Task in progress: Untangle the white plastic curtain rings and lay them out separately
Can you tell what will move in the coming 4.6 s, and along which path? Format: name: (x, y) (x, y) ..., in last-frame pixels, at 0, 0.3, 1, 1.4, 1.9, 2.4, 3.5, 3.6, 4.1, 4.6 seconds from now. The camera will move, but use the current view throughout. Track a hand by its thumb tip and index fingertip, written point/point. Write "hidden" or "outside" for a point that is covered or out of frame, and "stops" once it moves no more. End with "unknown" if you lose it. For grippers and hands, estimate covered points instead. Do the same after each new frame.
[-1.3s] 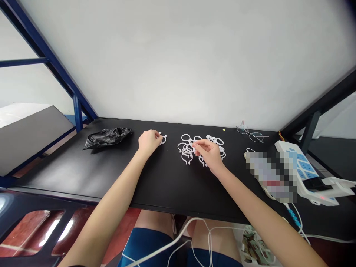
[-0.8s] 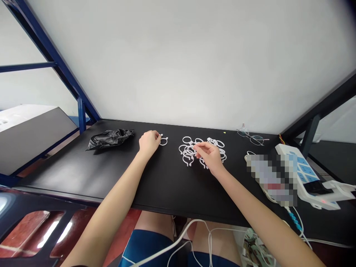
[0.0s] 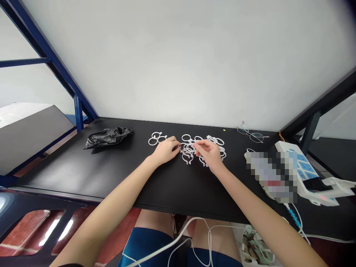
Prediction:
right hand: (194, 144)/(195, 146) (192, 151)/(188, 149) (192, 151)/(188, 150) (192, 151)/(189, 151) (193, 150)/(189, 149) (197, 145)/(196, 144) (201, 138)/(203, 138) stops

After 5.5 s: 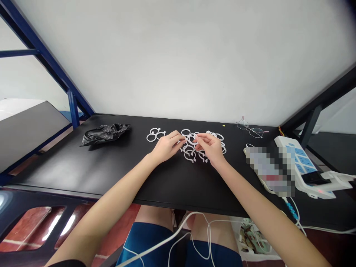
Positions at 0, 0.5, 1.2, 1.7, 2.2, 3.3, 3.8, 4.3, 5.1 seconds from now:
left hand: (184, 141)/(186, 141) (185, 143)/(187, 143) (187, 145)/(188, 144) (193, 153)/(192, 141) (192, 150)/(194, 138) (187, 146)/(191, 138) (189, 148)/(191, 139) (192, 150)/(190, 141) (192, 149)/(189, 142)
right hand: (196, 136)/(195, 137) (187, 150)/(187, 139) (190, 145)/(188, 145) (195, 141)/(190, 139) (192, 144)/(190, 143) (192, 143)/(190, 145) (191, 143)/(189, 142) (191, 143)/(189, 142) (188, 145)/(187, 145)

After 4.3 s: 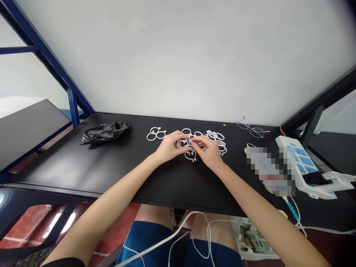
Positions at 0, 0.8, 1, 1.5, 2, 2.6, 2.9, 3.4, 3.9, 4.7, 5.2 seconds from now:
white plastic curtain ring: (184, 143) (181, 142) (181, 142) (184, 142) (184, 145) (185, 151) (186, 153) (186, 154) (187, 154) (184, 150) (165, 129)
left hand: (192, 149)/(190, 140) (192, 148)/(190, 142) (193, 149)/(189, 142) (192, 144)/(189, 140) (188, 140)/(186, 147) (187, 144)/(187, 154) (189, 151)/(188, 155) (191, 153)/(189, 157) (192, 153)/(190, 156) (188, 149)/(185, 150) (168, 127)/(166, 128)
right hand: (192, 142)/(190, 141) (189, 145)/(188, 144) (188, 145)/(188, 144) (191, 143)/(191, 142) (190, 143)/(190, 152) (192, 150)/(193, 161) (191, 153)/(194, 164) (192, 153)/(193, 164) (192, 153)/(195, 163) (189, 149)/(196, 159) (189, 146)/(200, 154)

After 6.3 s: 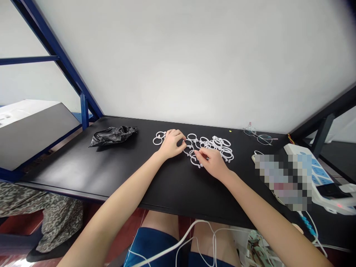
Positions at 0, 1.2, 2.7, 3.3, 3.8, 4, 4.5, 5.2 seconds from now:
left hand: (184, 142)/(186, 142) (186, 148)/(185, 148) (186, 144)/(189, 143) (185, 141)/(190, 141) (188, 142)/(192, 142) (192, 143)/(193, 143) (190, 136)/(190, 139) (188, 136)/(189, 138)
right hand: (195, 152)/(205, 161) (195, 152)/(204, 162) (194, 158)/(199, 163) (194, 157)/(202, 163) (198, 152)/(197, 145) (198, 152)/(197, 152) (196, 153)/(198, 156) (197, 153)/(199, 157)

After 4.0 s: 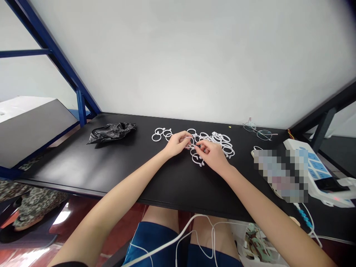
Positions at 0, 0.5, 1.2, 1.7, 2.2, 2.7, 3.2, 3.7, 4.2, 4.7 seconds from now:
left hand: (192, 138)/(193, 139) (189, 132)/(189, 135) (187, 132)/(188, 134) (188, 132)/(188, 134) (191, 134)/(190, 137) (191, 136)/(194, 140) (191, 136)/(197, 138) (192, 135)/(197, 140) (190, 135)/(191, 132) (196, 145)/(201, 135)
right hand: (197, 148)/(196, 148) (196, 148)/(197, 151) (196, 149)/(199, 152) (202, 149)/(198, 146) (197, 147)/(197, 145) (194, 150)/(194, 146) (194, 148)/(194, 145) (196, 146)/(195, 145) (200, 142)/(199, 143) (200, 142)/(198, 143)

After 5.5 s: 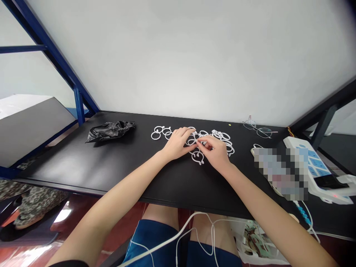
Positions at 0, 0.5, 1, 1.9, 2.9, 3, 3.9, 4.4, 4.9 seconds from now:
left hand: (197, 144)/(197, 131) (197, 146)/(199, 133) (196, 144)/(198, 134) (196, 145)/(199, 137) (196, 145)/(198, 137) (196, 145)/(199, 137) (196, 145)/(199, 139) (196, 145)/(199, 138) (195, 143)/(196, 135)

